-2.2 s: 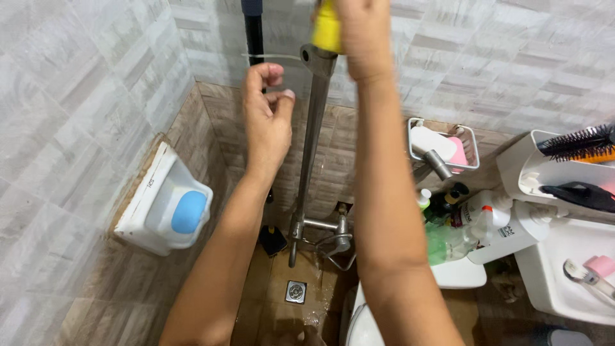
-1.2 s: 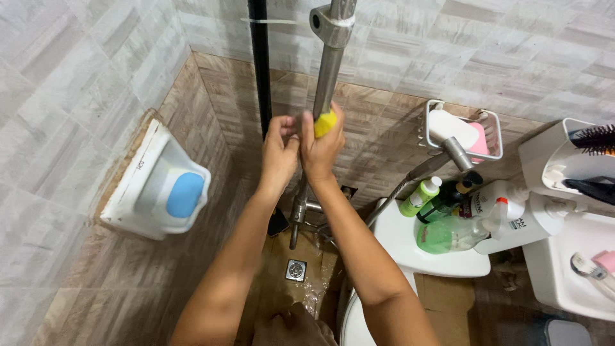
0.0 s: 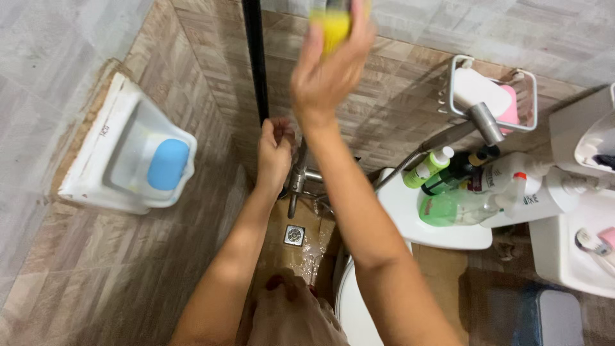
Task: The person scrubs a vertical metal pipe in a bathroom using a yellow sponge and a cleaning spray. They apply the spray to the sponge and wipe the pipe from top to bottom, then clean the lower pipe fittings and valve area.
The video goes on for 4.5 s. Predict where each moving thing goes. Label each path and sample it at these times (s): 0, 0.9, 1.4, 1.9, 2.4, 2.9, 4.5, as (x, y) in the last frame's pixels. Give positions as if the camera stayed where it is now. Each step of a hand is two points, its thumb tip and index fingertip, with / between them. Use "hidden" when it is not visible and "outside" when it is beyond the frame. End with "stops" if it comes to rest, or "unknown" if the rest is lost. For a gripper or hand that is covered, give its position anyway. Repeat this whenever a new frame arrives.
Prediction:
yellow sponge with green scouring side: (332, 27) (337, 78) (322, 89) (316, 122) (319, 123) (323, 20) outside
left hand: (290, 134)/(290, 125) (297, 141)/(296, 135) (291, 144)/(289, 136) (286, 136)/(286, 128) (327, 132)/(301, 98) (338, 42)/outside outside
right hand: (316, 36)/(354, 11) (366, 37)/(323, 51) (360, 39)/(319, 58) (304, 110)/(330, 97) (339, 113)/(330, 96) (352, 80)/(338, 69) unknown

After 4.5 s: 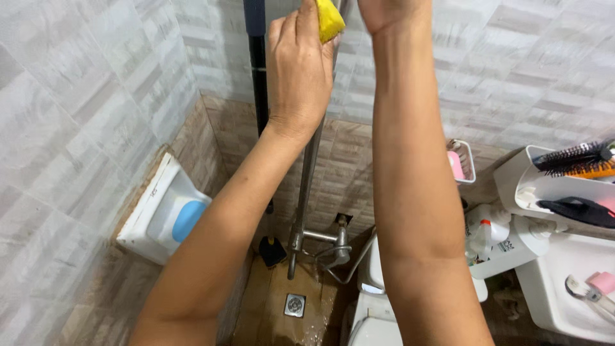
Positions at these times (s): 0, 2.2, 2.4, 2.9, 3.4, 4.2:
yellow sponge with green scouring side: (328, 19) outside outside outside outside outside
left hand: (334, 36)/outside outside outside outside outside outside

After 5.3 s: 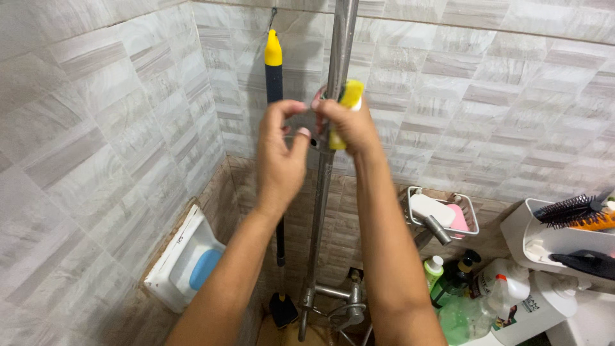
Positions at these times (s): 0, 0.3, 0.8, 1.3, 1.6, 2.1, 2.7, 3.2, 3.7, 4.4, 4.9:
yellow sponge with green scouring side: (346, 108) (328, 122) (334, 106) (334, 106) (334, 107) (326, 170) (319, 188) (312, 224) (317, 211) (336, 166) (324, 216)
left hand: (307, 130)/(300, 109) (345, 157)/(325, 122) (350, 112)/(313, 93) (350, 80)/(337, 93) (344, 119)/(335, 91) (338, 185)/(316, 161) (336, 203)/(327, 190) (302, 221)/(312, 210) (320, 221)/(312, 216) (330, 189)/(330, 176) (306, 234)/(309, 227)
right hand: (316, 106)/(321, 101) (318, 128)/(351, 103) (330, 184)/(331, 165) (352, 165)/(323, 156) (349, 167)/(321, 165) (348, 176)/(327, 171) (356, 190)/(332, 185) (357, 208)/(337, 204) (328, 224)/(331, 210) (351, 164)/(350, 159) (311, 215)/(326, 207)

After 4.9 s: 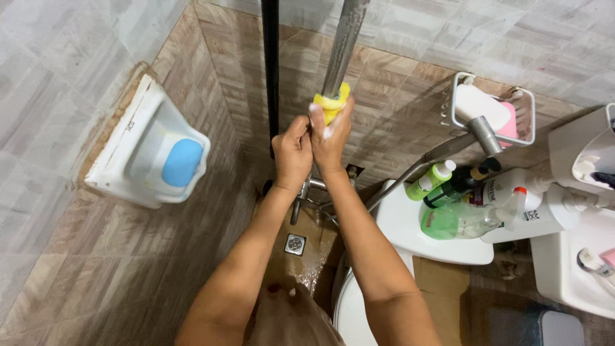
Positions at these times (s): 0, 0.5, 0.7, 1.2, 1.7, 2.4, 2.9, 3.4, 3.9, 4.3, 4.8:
yellow sponge with green scouring side: (332, 102) (352, 33) (333, 92) (314, 159) (344, 62) (311, 177) (328, 111) (312, 165) (314, 158) (310, 166) (334, 75)
left hand: (306, 124)/(311, 116) (298, 107)/(292, 80) (297, 119)/(292, 96) (300, 152)/(297, 135) (293, 153)/(290, 138) (299, 165)/(296, 153) (293, 166)/(293, 154) (291, 172)/(288, 160) (291, 175)/(289, 164) (299, 175)/(298, 164) (293, 161)/(293, 148)
right hand: (314, 99)/(334, 90) (323, 30)/(354, 7) (315, 92)/(336, 71) (298, 156)/(309, 147) (364, 53)/(327, 42) (319, 144)/(307, 149) (318, 119)/(336, 102) (300, 163)/(313, 156) (301, 156)/(309, 149) (299, 165)/(307, 157) (315, 66)/(336, 61)

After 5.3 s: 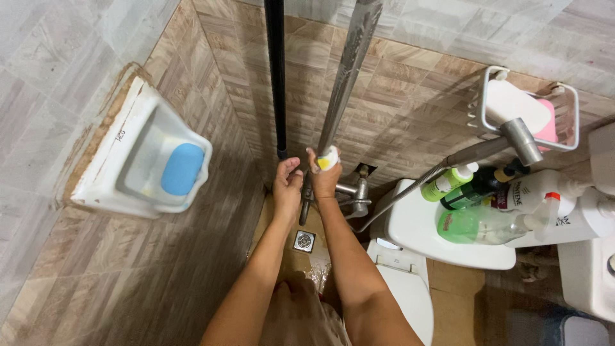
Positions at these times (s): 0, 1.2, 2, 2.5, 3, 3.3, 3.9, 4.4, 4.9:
yellow sponge with green scouring side: (326, 161) (325, 164) (327, 198) (309, 187) (313, 168) (308, 168) (302, 171) (300, 183) (300, 187)
left hand: (299, 172)/(297, 160) (296, 176)/(295, 166) (297, 191)/(296, 181) (318, 197)/(302, 182) (313, 171)/(311, 165) (304, 179)/(303, 175) (304, 180)/(304, 177) (299, 195)/(300, 179) (298, 202)/(303, 183)
right hand: (309, 149)/(323, 152) (306, 155)/(327, 151) (321, 177)/(334, 173) (332, 175)/(321, 183) (328, 174)/(327, 174) (323, 188)/(327, 175) (321, 194)/(325, 178) stops

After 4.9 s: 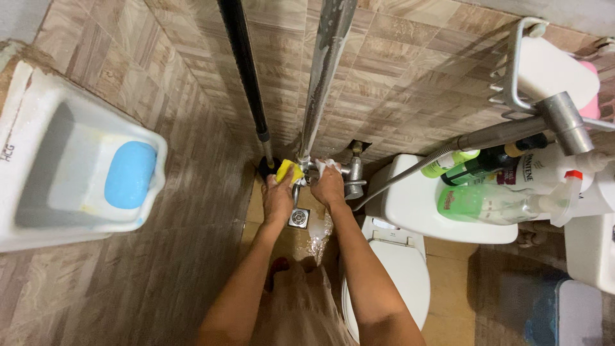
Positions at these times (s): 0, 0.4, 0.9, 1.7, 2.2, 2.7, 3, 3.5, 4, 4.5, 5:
yellow sponge with green scouring side: (289, 171) (289, 165) (291, 154) (304, 170) (306, 177) (312, 176) (320, 154) (315, 154) (317, 153) (314, 154) (348, 154)
left hand: (287, 188)/(292, 167) (284, 176)/(291, 162) (286, 161)/(289, 152) (304, 179)/(304, 178) (299, 188)/(292, 177) (302, 199)/(290, 174) (301, 192)/(294, 168) (303, 191)/(297, 168) (301, 194)/(298, 171) (302, 195)/(299, 173) (335, 198)/(334, 176)
right hand: (313, 180)/(316, 160) (313, 180)/(317, 161) (317, 182)/(316, 160) (317, 181)/(317, 164) (306, 177)/(330, 173) (308, 180)/(321, 179) (318, 160)/(322, 156) (318, 166)/(316, 155) (318, 165)/(317, 156) (317, 163)/(318, 157) (352, 157)/(357, 150)

